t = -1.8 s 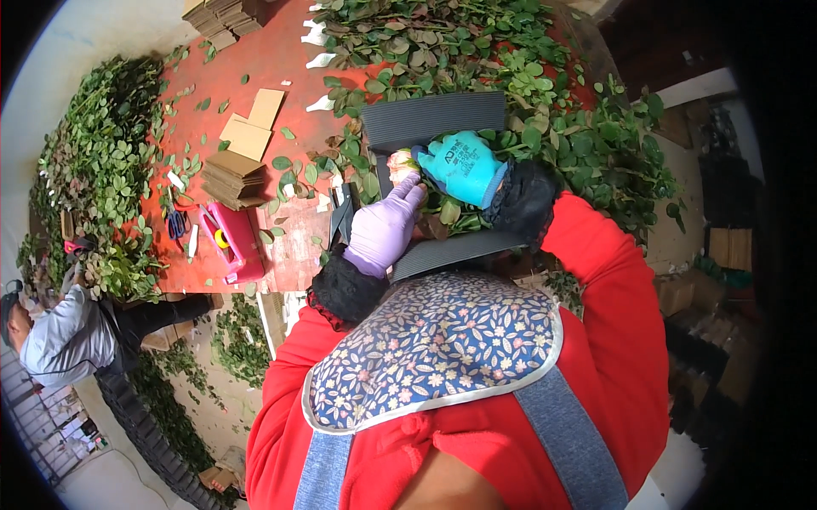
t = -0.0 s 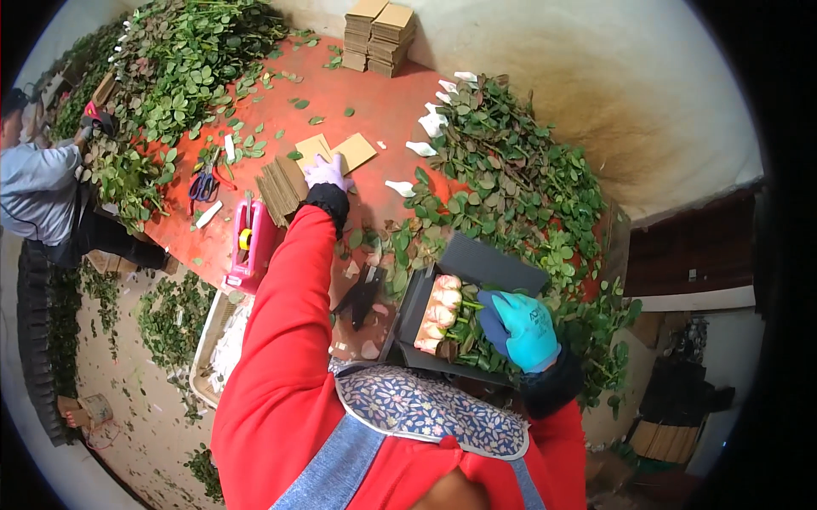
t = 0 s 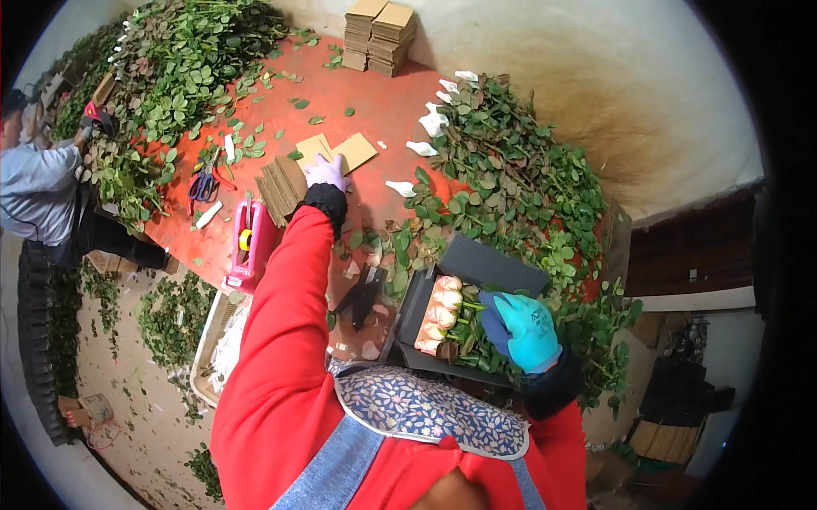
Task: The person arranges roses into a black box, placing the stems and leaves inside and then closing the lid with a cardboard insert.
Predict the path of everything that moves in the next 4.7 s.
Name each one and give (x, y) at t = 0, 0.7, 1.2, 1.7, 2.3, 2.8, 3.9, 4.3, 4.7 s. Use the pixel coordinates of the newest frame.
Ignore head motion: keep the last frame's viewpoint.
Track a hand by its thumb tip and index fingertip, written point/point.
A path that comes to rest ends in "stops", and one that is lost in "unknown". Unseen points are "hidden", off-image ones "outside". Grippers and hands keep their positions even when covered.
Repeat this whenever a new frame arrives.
brown cardboard insert: (318, 166) (460, 276) (472, 310) (463, 313) (452, 317) (450, 315) (447, 315) (446, 315) (453, 318)
black corrugated box wrapper: (466, 306) (466, 306) (466, 306) (466, 306) (466, 306) (466, 306) (450, 295) (453, 299) (477, 295)
bunch of pink roses: (504, 331) (535, 321) stops
left hand: (346, 181)/(336, 159) (418, 292)/(405, 279) (420, 306)/(434, 300) (447, 314)/(442, 293) (444, 313)/(445, 286) (449, 304)/(454, 281) (395, 296)/(393, 289) (400, 308)/(403, 300) (444, 313)/(441, 292)
right hand: (494, 319)/(489, 294) (472, 311)/(466, 288) (487, 313)/(477, 324) (475, 314)/(465, 332) (463, 313)/(478, 304) (460, 324)/(472, 284) (469, 334)/(460, 286) stops

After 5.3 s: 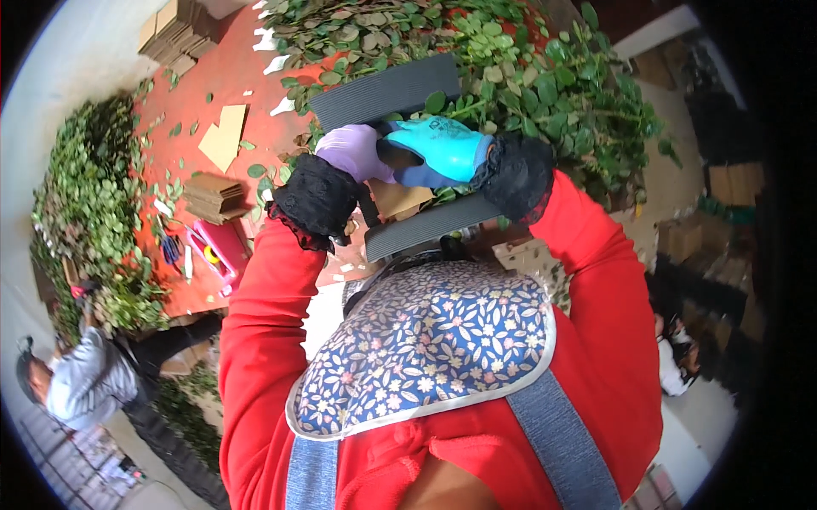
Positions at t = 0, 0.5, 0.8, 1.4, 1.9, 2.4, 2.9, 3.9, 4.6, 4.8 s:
brown cardboard insert: (400, 189) (403, 176) (401, 185) (391, 143) (379, 140) (372, 137) (375, 136) (389, 139) hidden hidden
black corrugated box wrapper: (402, 147) (411, 160) (405, 165) (407, 165) (415, 156) (406, 152) (411, 142) (415, 145) (413, 157) (410, 153)
left hand: (388, 180)/(371, 146) (394, 184)/(373, 160) (389, 185)/(376, 164) (386, 163)/(370, 148) (407, 199)/(388, 174) (393, 201)/(374, 176) (399, 197)/(380, 172) (404, 186)/(377, 143) (413, 175)/(400, 163) (406, 183)/(381, 152)
right hand: (404, 176)/(387, 138) (463, 234)/(434, 195) (440, 214)/(437, 209) (417, 164)/(423, 153) (496, 147)/(505, 107) (547, 132)/(529, 128) (477, 149)/(482, 116) (386, 96)/(362, 74) (400, 137)/(388, 135) (421, 152)/(396, 148)

